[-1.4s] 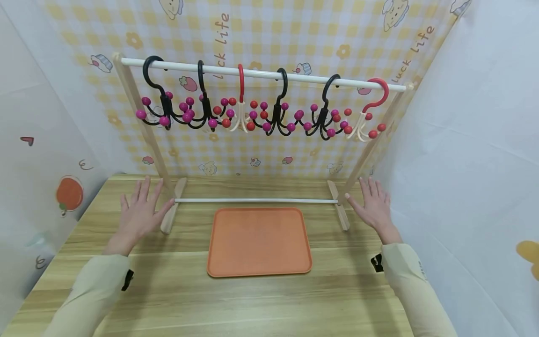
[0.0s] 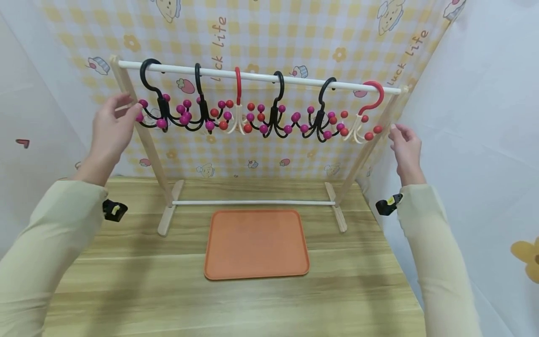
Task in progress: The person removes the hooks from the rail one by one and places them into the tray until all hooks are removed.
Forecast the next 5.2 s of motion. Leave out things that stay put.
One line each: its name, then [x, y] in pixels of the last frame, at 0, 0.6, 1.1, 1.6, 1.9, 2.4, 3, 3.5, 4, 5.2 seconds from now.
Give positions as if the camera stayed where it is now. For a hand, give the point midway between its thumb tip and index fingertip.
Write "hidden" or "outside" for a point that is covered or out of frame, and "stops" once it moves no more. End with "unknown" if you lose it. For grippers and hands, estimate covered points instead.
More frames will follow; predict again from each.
black hook with magenta balls: [163, 105] [163, 105] [163, 105] [161, 106] [158, 105] [154, 103] [163, 143] [182, 175] [206, 196] [229, 222]
left hand: [128, 94] [133, 74] [143, 71] [143, 67] [143, 62] [137, 60] [150, 109] [174, 148] [200, 176] [225, 208]
right hand: [395, 125] [390, 107] stops

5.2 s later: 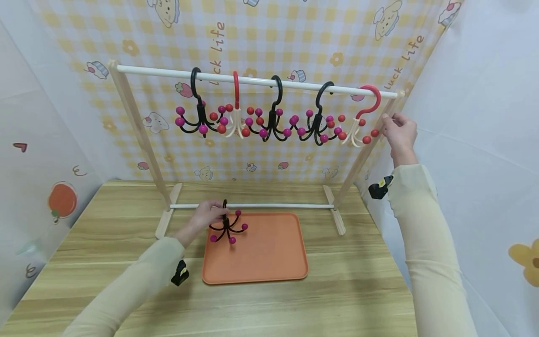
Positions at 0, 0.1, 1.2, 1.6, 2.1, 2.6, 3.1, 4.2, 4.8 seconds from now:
left hand: [223, 211] [222, 212] [217, 207] [210, 187] [201, 153] [186, 108] [185, 90] [191, 80] [188, 69]

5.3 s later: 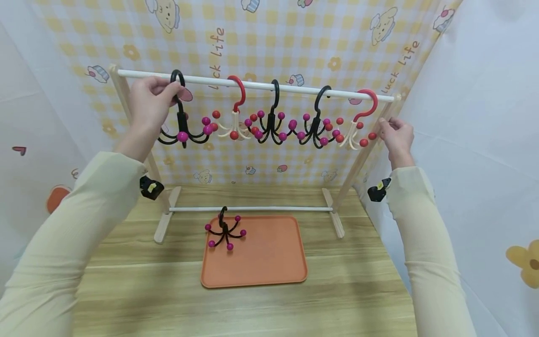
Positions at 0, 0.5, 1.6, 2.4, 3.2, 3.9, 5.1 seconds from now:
black hook with magenta balls: [183, 121] [187, 147] [227, 184] [252, 204] [256, 227] [252, 231] [252, 232]
left hand: [176, 82] [181, 113] [223, 151] [250, 179] [256, 205] [251, 212] [247, 186]

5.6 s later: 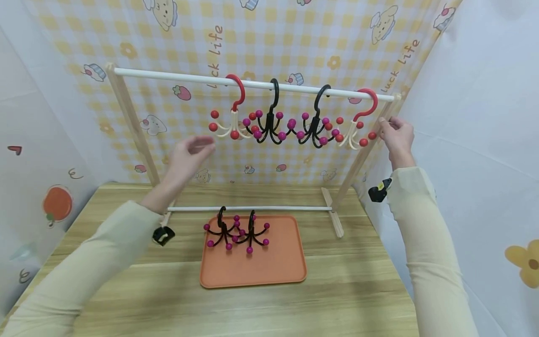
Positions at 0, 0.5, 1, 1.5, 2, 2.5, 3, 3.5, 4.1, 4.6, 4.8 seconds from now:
left hand: [210, 141] [145, 104] [112, 101] [121, 111] stops
right hand: [382, 115] [382, 114] [382, 114] [382, 115] [383, 115] [381, 115] [391, 112] [376, 116] [318, 133] [286, 123] [275, 116]

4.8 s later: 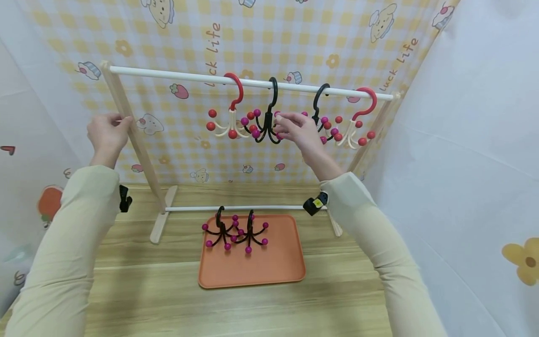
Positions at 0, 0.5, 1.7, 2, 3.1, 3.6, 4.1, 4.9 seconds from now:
red and cream hook: [232, 115] [232, 115] [232, 116] [235, 112] [242, 140] [251, 171] [270, 199] [281, 225]
right hand: [274, 116] [256, 104] [230, 91] [232, 87] [248, 114] [254, 146] [271, 180] [281, 210]

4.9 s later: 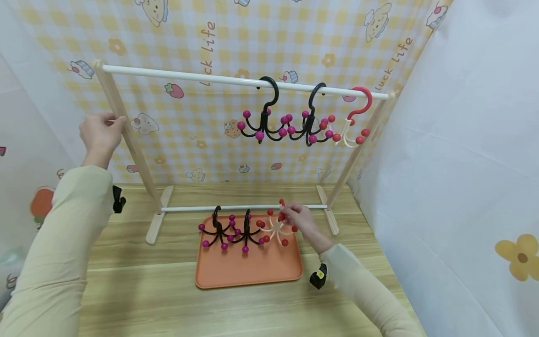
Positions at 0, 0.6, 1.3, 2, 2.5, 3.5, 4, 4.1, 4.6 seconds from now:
right hand: [278, 210] [277, 215] [275, 220] [295, 185] [292, 137] [272, 95] [269, 92] stops

